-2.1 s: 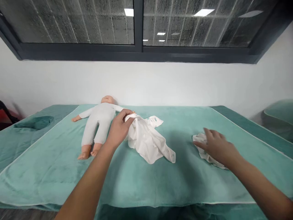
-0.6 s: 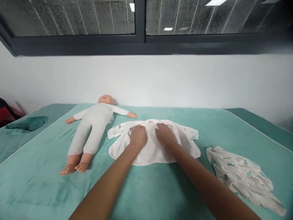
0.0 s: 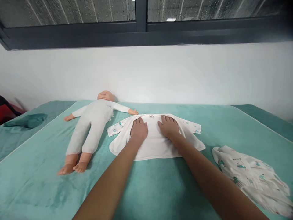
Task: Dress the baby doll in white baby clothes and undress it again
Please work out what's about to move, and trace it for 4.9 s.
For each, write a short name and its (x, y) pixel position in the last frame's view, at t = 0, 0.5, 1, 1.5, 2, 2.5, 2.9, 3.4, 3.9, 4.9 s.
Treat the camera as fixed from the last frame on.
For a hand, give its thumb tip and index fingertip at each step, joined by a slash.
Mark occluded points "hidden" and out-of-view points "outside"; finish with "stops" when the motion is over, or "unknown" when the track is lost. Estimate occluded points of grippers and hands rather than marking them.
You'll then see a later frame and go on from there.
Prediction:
left hand: (146, 123)/(141, 118) (151, 131)/(148, 125) (156, 164)/(157, 153) (151, 162)/(151, 164) (155, 160)/(151, 165) (154, 159)/(151, 165) (114, 140)/(119, 132) (109, 133)/(115, 125) (121, 140)/(122, 135) (135, 154)/(132, 159)
right hand: (160, 122)/(162, 116) (155, 131)/(156, 124) (174, 165)/(171, 153) (184, 152)/(183, 153) (199, 122)/(201, 120) (187, 126)/(186, 123) (160, 131)/(158, 126) (137, 135)/(136, 129) (155, 127)/(159, 120) (137, 122)/(136, 120)

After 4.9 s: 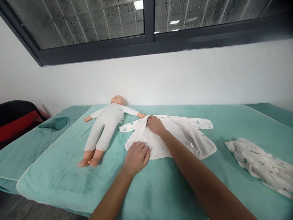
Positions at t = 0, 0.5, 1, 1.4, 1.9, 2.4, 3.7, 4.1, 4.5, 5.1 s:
baby doll: (109, 116) (109, 116) (109, 116) (109, 116) (109, 116) (111, 118) (170, 132) stops
white printed baby shirt: (165, 137) (167, 136) (156, 141) (156, 141) (156, 141) (156, 141) (156, 141) (153, 142) (151, 139) (151, 139)
left hand: (149, 150)/(147, 155) (149, 152)/(146, 158) (148, 152)/(144, 158) (142, 149)/(142, 154) (102, 131)/(97, 126) (101, 116)/(111, 117) unknown
right hand: (148, 122)/(147, 121) (148, 129)/(148, 125) (163, 131)/(165, 123) (171, 140)/(173, 131) (125, 108)/(128, 106) (114, 103)/(120, 106) (146, 120)/(146, 116) (144, 117)/(148, 115) (146, 118)/(150, 118) (147, 120)/(152, 119)

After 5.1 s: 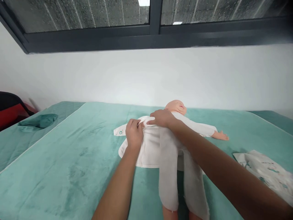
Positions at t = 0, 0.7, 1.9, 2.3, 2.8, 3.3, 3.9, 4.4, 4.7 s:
baby doll: (173, 139) (173, 137) (164, 138) (167, 139) (167, 139) (167, 139) (161, 129) (158, 142) (157, 145)
white printed baby shirt: (150, 145) (150, 145) (194, 154) (168, 131) (163, 140) (163, 140) (193, 149) (186, 147) (196, 143)
left hand: (139, 123)/(141, 123) (143, 123)/(143, 125) (149, 126)/(148, 130) (176, 140)/(178, 137) (152, 165)/(153, 159) (154, 160)/(157, 162) (191, 127)/(193, 125) (178, 119)/(182, 119) (178, 120)/(180, 120)
right hand: (147, 123)/(152, 122) (188, 123)/(188, 126) (176, 127)/(180, 119) (176, 128)/(180, 119) (178, 127)/(176, 128) (179, 129)/(175, 132) (213, 130)/(209, 127) (199, 125)/(199, 131) (211, 118)/(208, 123)

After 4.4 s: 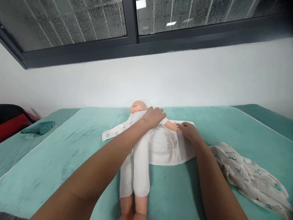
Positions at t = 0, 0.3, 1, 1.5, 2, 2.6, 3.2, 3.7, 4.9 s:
white printed baby shirt: (163, 144) (165, 140) (157, 135) (144, 135) (145, 135) (143, 136) (142, 137) (133, 141) (124, 149)
left hand: (157, 119)/(161, 119) (158, 121)/(161, 120) (153, 116)/(156, 116) (136, 118)/(137, 116) (144, 122)/(142, 125) (126, 135)/(126, 135) (118, 134)/(119, 133) (127, 167)/(129, 146) (120, 153)/(123, 154)
right hand: (178, 124)/(179, 129) (184, 117)/(184, 122) (158, 135)/(153, 120) (151, 149)/(149, 143) (151, 156)/(153, 158) (163, 132)/(164, 134) (164, 130)/(166, 129) (161, 158)/(164, 150) (165, 153)/(162, 149)

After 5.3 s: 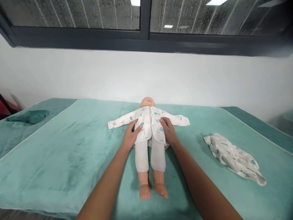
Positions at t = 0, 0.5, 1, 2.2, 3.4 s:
white printed baby shirt: (150, 124) (151, 116) (155, 120) stops
white printed baby pants: (234, 157) (234, 157) (234, 157) (157, 158) (158, 177)
left hand: (141, 125)/(139, 119) (140, 117)/(139, 114) (136, 131)/(137, 131) (149, 172)/(154, 159) unknown
right hand: (161, 119)/(160, 118) (162, 117)/(162, 114) (184, 141)/(185, 134) (161, 192)/(150, 151) unknown

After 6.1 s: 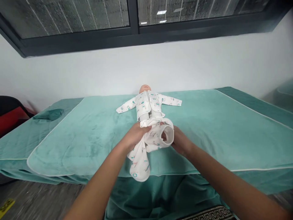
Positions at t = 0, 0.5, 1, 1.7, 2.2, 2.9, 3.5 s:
white printed baby pants: (149, 141) (153, 146) (153, 133) (151, 126) (151, 124) (152, 124) (148, 125)
left hand: (156, 126)/(156, 124) (165, 136)/(168, 134) (158, 122)/(158, 121) (152, 116)/(151, 114) (147, 113)/(144, 119) (151, 117)/(149, 117) (147, 113)/(146, 116)
right hand: (161, 126)/(157, 129) (163, 134)/(160, 132) unknown

